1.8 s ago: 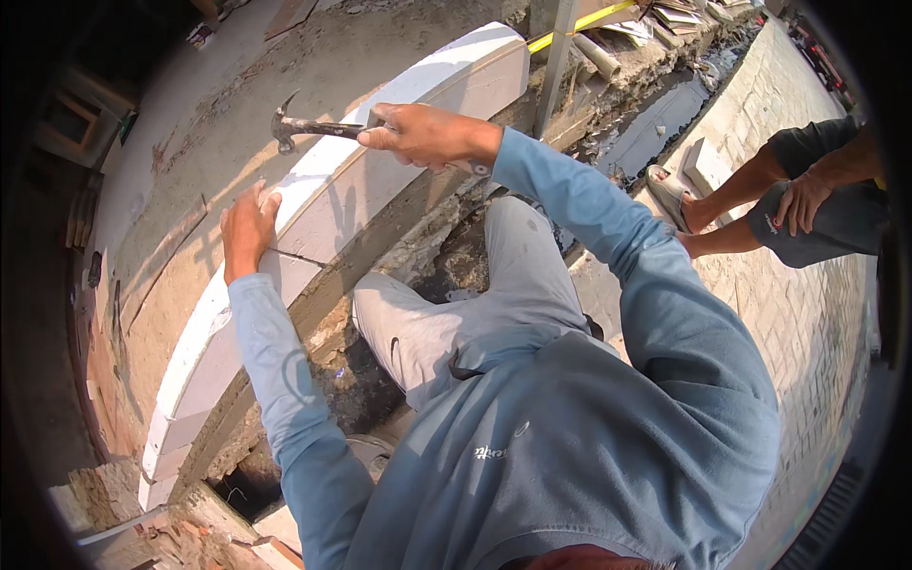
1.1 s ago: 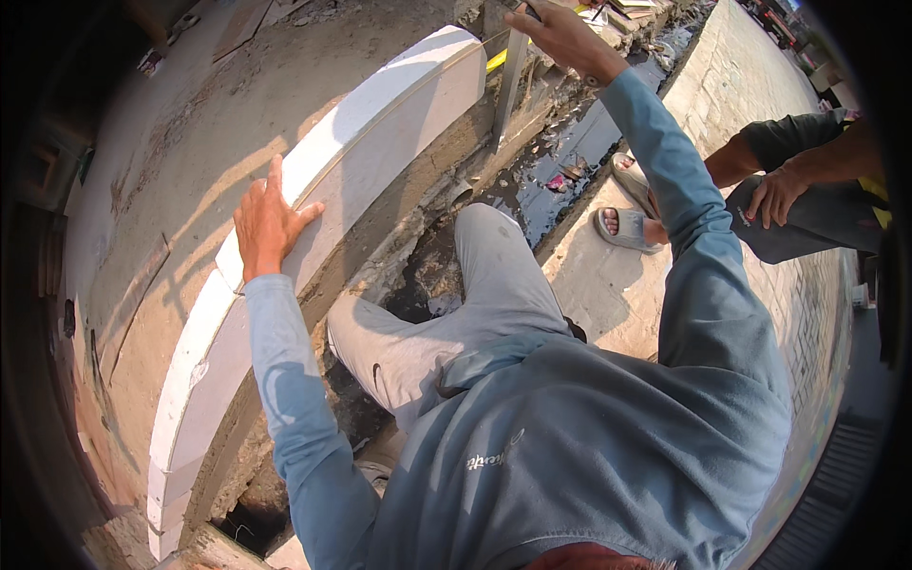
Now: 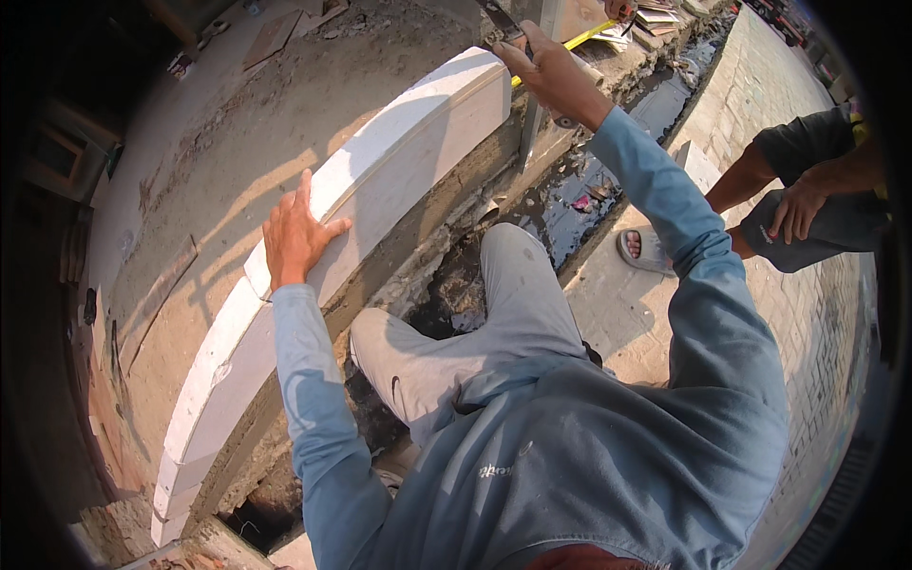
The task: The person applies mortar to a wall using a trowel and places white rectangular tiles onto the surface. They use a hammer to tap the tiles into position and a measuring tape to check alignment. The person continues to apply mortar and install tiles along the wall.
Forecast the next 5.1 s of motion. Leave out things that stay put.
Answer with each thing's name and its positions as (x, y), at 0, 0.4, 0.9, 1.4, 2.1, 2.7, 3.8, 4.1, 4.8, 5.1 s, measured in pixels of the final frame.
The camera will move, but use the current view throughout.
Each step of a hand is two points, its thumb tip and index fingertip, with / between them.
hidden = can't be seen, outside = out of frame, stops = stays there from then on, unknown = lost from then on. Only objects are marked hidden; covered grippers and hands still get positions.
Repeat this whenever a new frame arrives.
claw hammer: (503, 23) (527, 21) (509, 51) (449, 91) (308, 210) (283, 188) (491, 62) (491, 60) (491, 54) (492, 67)
left hand: (346, 224)/(308, 175) (346, 225)/(311, 178) (348, 227)/(314, 176) (355, 221)/(318, 178) (262, 246)/(257, 245) (263, 252)/(258, 254) (355, 148)/(354, 134) stops
right hand: (498, 58)/(516, 54) (512, 42)/(524, 35) (541, 66)/(551, 60) (501, 118)/(511, 107) (357, 207)/(367, 189) (344, 210)/(356, 194) (526, 72)/(536, 64) (531, 25)/(542, 19) (531, 71)/(540, 63) (529, 86)/(537, 72)

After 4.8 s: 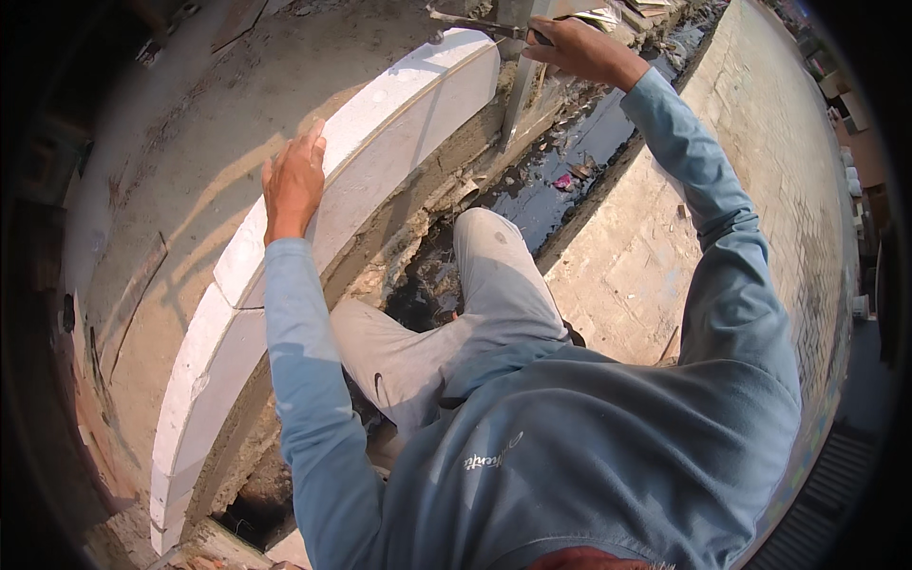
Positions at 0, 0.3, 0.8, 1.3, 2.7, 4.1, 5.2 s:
claw hammer: (484, 27) (484, 41) (499, 30) (460, 24) (297, 150) (513, 82) (545, 92)
left hand: (323, 138)/(320, 121) (325, 135)/(322, 119) (324, 139)/(321, 123) (324, 137)/(319, 119) (249, 224)/(235, 207) (354, 178)/(320, 121) (292, 171)/(281, 164)
right hand: (528, 49)/(539, 40) (524, 64)/(534, 50) (544, 56)/(551, 44) (506, 59)/(516, 52) (357, 170)/(383, 153) (533, 109)/(533, 91) (567, 131)/(579, 140)

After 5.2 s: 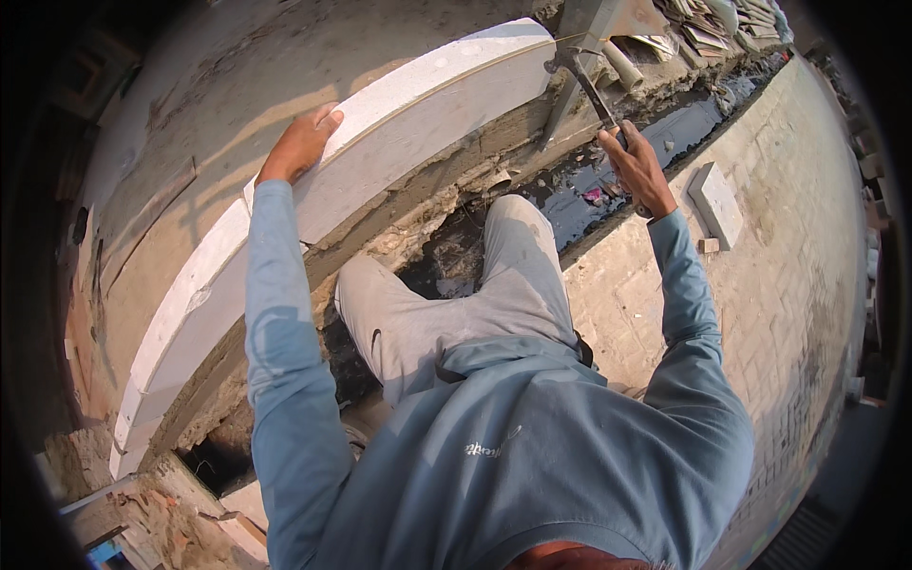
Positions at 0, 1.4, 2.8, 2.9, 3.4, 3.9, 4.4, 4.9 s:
claw hammer: (590, 91) (314, 127) (351, 127) (447, 124) (622, 305) hidden hidden hidden
left hand: (342, 115)/(331, 108) (268, 175)/(265, 171) (274, 166)/(268, 156) (289, 152)/(279, 136) (297, 182)/(292, 166) (353, 414)/(345, 405) (381, 434)/(381, 452) (390, 468)/(389, 455)
right hand: (604, 130)/(614, 142) (380, 124)/(393, 108) (455, 111)/(467, 115) (527, 129)/(529, 135) (608, 287)/(611, 300) (598, 274)/(604, 284) (388, 235)/(413, 228) (369, 462)/(390, 447)

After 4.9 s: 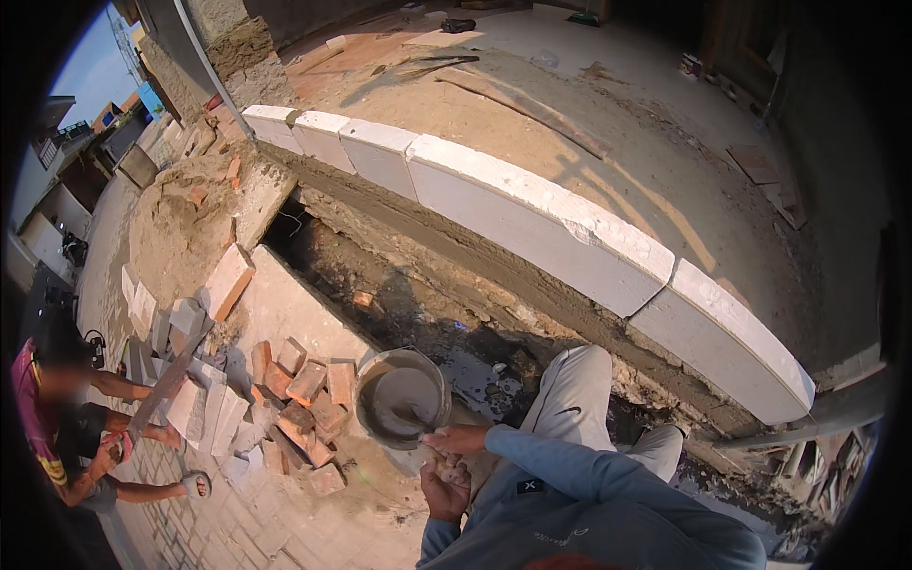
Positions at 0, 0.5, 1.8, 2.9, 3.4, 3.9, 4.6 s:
wooden-handled trowel: (416, 420) (426, 412) (673, 381) (658, 389) (619, 358) (612, 355) (732, 494)
left hand: (429, 460)/(442, 455) (402, 466)/(422, 472) (424, 457)/(428, 465) (658, 258)/(651, 252) unknown
right hand: (426, 438)/(442, 449) (431, 442)/(435, 434) (649, 429)/(644, 426) (641, 380)/(638, 387) (596, 363)/(589, 356) (588, 354)/(582, 355) (730, 503)/(716, 503)

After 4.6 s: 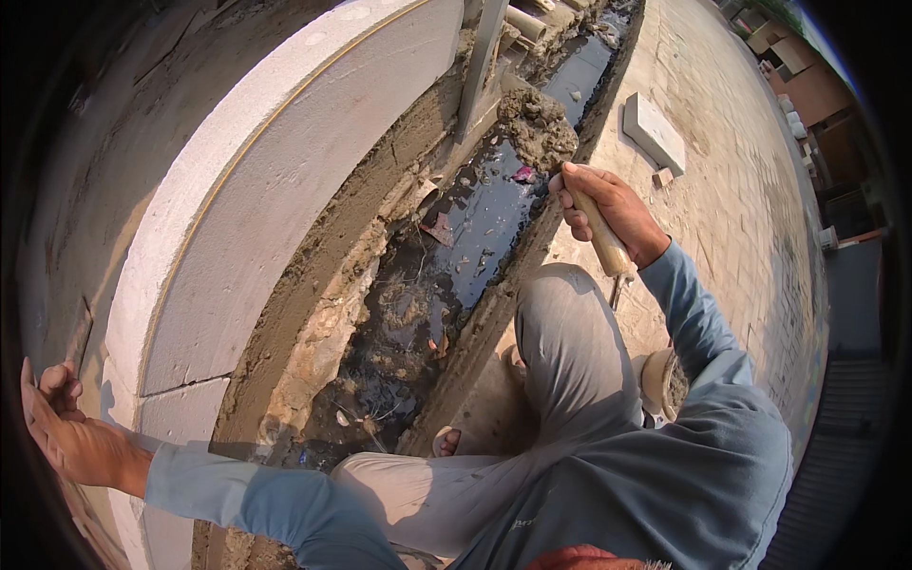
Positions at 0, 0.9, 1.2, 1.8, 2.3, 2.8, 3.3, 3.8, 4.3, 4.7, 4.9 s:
wooden-handled trowel: (553, 154) (530, 32) (491, 22) (509, 26) (549, 38) (541, 191) (391, 269) (400, 234) (625, 162) (616, 181) (628, 185)
right hand: (570, 164)/(560, 190) (546, 38)/(546, 54) (503, 36)/(499, 21) (531, 34)/(528, 27) (555, 55)/(563, 62) (561, 205)/(560, 208) (429, 264)/(414, 232) (465, 250)/(438, 232) (614, 191)/(619, 194) (600, 219)/(610, 217) (618, 216)/(628, 213)

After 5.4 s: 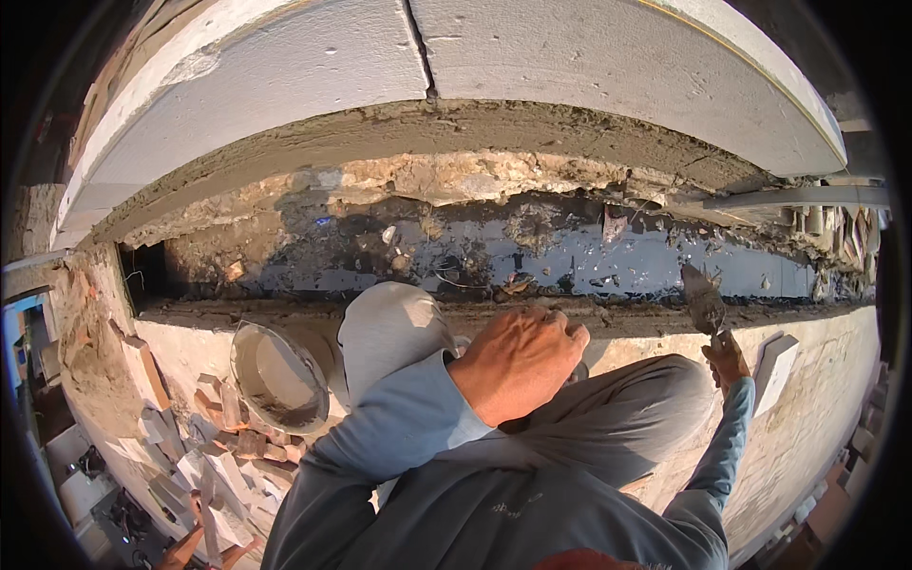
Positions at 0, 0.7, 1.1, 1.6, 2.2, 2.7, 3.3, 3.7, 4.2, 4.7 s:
wooden-handled trowel: (705, 309) (230, 226) (227, 310) (279, 365) (319, 196) (560, 102) (569, 120) (558, 66) outside (714, 4)
left hand: (566, 357)/(560, 341) (579, 312)/(579, 310) (614, 287)/(614, 278) (526, 332)/(526, 313) (530, 318)/(518, 302) (500, 281)/(495, 283) (521, 275)/(516, 281) (515, 271)/(509, 278) (529, 271)/(512, 265) (517, 288)/(501, 281)
right hand: (708, 346)/(713, 341) (281, 212)/(272, 173) (241, 268)/(241, 261) (288, 334)/(280, 328) (381, 201)/(385, 151) (644, 111)/(657, 98) (655, 137)/(650, 92) (664, 77)/(671, 51) (680, 3)/(653, 69) (780, 54)/(748, 100)

